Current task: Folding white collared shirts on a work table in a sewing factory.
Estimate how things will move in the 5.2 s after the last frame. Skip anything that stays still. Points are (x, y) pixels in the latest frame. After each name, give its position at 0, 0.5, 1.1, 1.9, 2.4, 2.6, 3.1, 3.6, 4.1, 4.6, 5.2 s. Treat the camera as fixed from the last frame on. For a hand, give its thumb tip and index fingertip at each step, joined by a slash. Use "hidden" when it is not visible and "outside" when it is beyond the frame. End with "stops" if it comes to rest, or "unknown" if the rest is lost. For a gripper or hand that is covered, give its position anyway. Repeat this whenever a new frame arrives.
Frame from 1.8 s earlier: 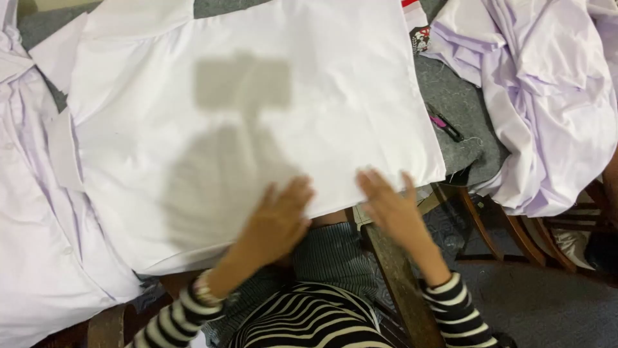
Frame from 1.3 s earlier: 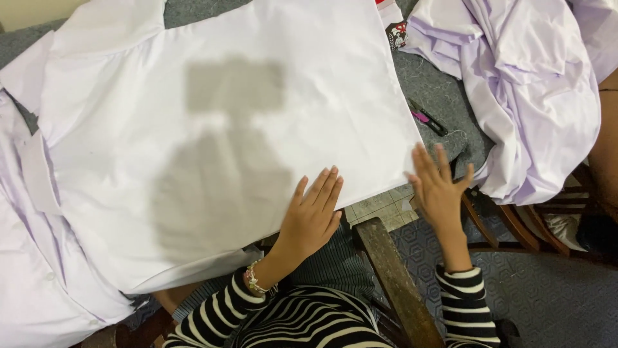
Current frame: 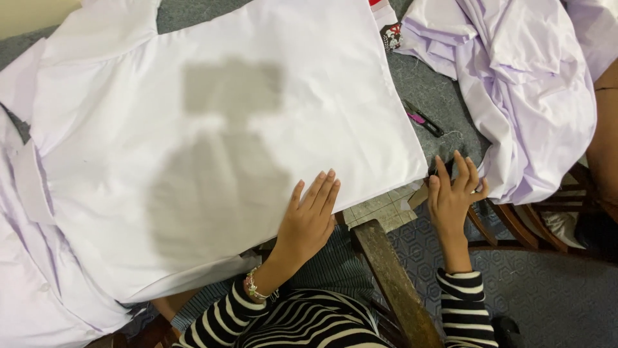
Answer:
left hand: (331, 213)/(340, 182) (331, 214)/(339, 183) (331, 214)/(340, 184) (235, 208)/(237, 180) (162, 243)/(164, 221) (120, 290)/(133, 260) (125, 262)/(137, 225) (177, 124)/(161, 98) stops
right hand: (432, 176)/(436, 158) (424, 182)/(425, 163) (416, 177)/(421, 153) (267, 217)/(251, 191) (295, 235)/(278, 190) (331, 224)/(308, 189) (254, 175)/(244, 170) (193, 126)/(185, 115) (189, 109)/(192, 105) (186, 49)/(190, 55) (207, 3)/(209, 16)

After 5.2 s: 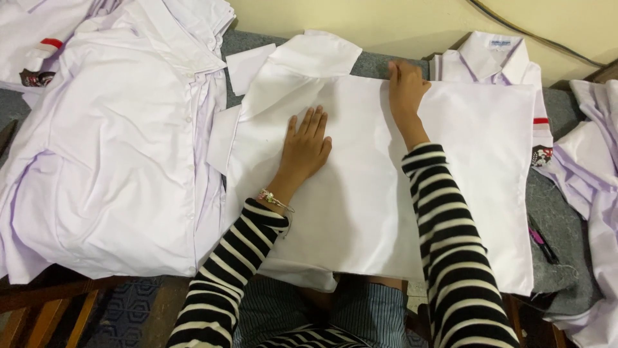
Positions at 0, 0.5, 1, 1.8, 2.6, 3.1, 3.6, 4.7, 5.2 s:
white short-sleeved collared shirt: (373, 174) (373, 174) (373, 174) (377, 182) (374, 170) (379, 157) (379, 148) (378, 155) (375, 152)
left hand: (328, 138)/(325, 113) (328, 139)/(325, 114) (303, 189)/(314, 182) (225, 254)/(245, 232) (227, 212)/(238, 201) (229, 178)/(233, 190) (231, 177)/(234, 184) (241, 171)/(239, 184) (232, 170)/(231, 194)
right hand: (394, 66)/(388, 74) (381, 191)/(380, 166) (494, 237)/(495, 218) (515, 298)/(511, 270) (540, 250)/(537, 250) (530, 219)/(531, 227) (515, 207)/(522, 214) (354, 149)/(358, 131) (346, 145)/(355, 131)

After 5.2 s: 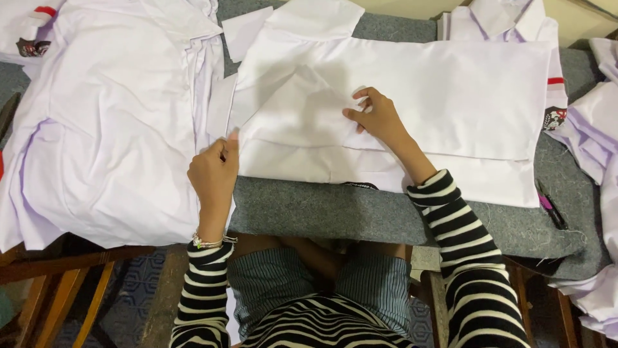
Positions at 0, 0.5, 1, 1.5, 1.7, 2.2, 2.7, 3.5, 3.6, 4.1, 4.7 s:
left hand: (231, 139)/(231, 164) (237, 142)/(228, 146) (238, 145)/(231, 148) (232, 139)/(226, 144) (234, 140)/(223, 142) (233, 141)/(226, 146) stops
right hand: (348, 112)/(357, 98) (267, 143)/(256, 116) (299, 103)/(293, 81) (268, 178)/(258, 148) (276, 184)/(264, 155) (338, 182)/(325, 155) (395, 153)/(387, 126) (458, 197)/(452, 177) (454, 202)/(450, 177) (515, 200)/(524, 176) (511, 184)/(523, 161)

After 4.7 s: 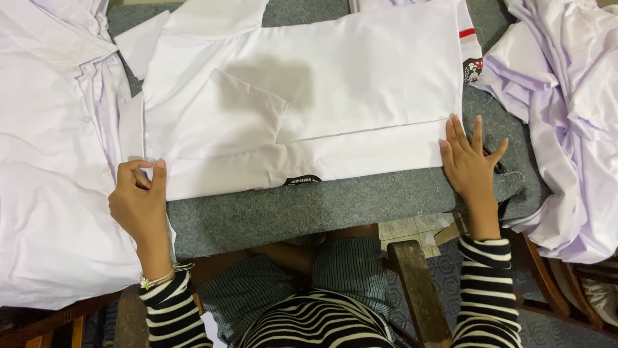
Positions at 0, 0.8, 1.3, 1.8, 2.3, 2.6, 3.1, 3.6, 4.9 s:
left hand: (160, 162)/(151, 169) (292, 175)/(291, 149) (294, 177)/(291, 149) (294, 177)/(291, 147) (293, 177)/(290, 148) (294, 178)/(289, 145) (293, 178)/(289, 145) (293, 178)/(290, 145) (212, 152)/(215, 131)
right hand: (444, 143)/(452, 119) (325, 194)/(320, 165) (390, 166)/(391, 144) (429, 151)/(436, 130) (396, 153)/(400, 131) (469, 135)/(477, 120) (464, 132)/(464, 137) (481, 135)/(502, 117) (287, 146)/(274, 140)

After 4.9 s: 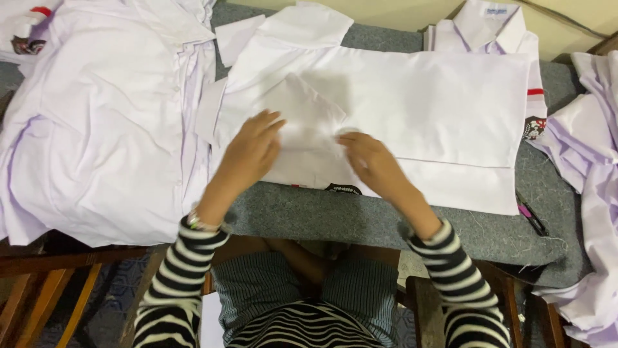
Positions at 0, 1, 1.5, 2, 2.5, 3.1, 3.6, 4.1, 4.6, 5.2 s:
left hand: (277, 142)/(285, 124) (283, 123)/(278, 98) (244, 95)/(273, 99) (232, 93)/(243, 95) (259, 144)/(260, 122) (258, 140)/(259, 121) (255, 113)/(251, 94) (262, 114)/(267, 109) (277, 138)/(276, 109) (272, 171)/(251, 123)
right hand: (345, 154)/(334, 145) (311, 94)/(313, 72) (314, 113)/(327, 100) (310, 144)/(298, 128) (315, 154)/(298, 123) (300, 162)/(283, 133) (264, 174)/(250, 157) (292, 139)/(281, 135) (294, 140)/(301, 134) (268, 164)/(256, 139)

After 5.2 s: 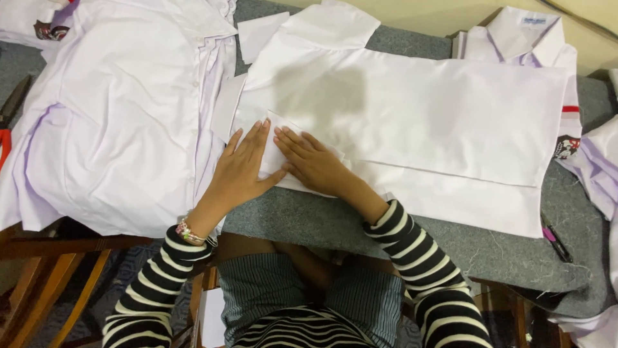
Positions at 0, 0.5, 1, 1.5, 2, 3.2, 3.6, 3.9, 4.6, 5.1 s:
left hand: (287, 175)/(269, 124) (267, 160)/(268, 127) (265, 154)/(268, 125) (271, 157)/(276, 129) (270, 159)/(276, 130) (305, 151)/(308, 123) (305, 151)/(308, 123) (304, 153)/(309, 125) (263, 187)/(285, 170) (244, 177)/(276, 166)
right hand: (284, 166)/(274, 140) (302, 149)/(289, 143) (295, 165)/(285, 165) (293, 203)/(284, 170) (317, 181)/(319, 152) (347, 158)/(348, 157) (364, 160)/(362, 158) (379, 211)/(371, 206) (458, 226)/(445, 214) (528, 238)/(514, 214)

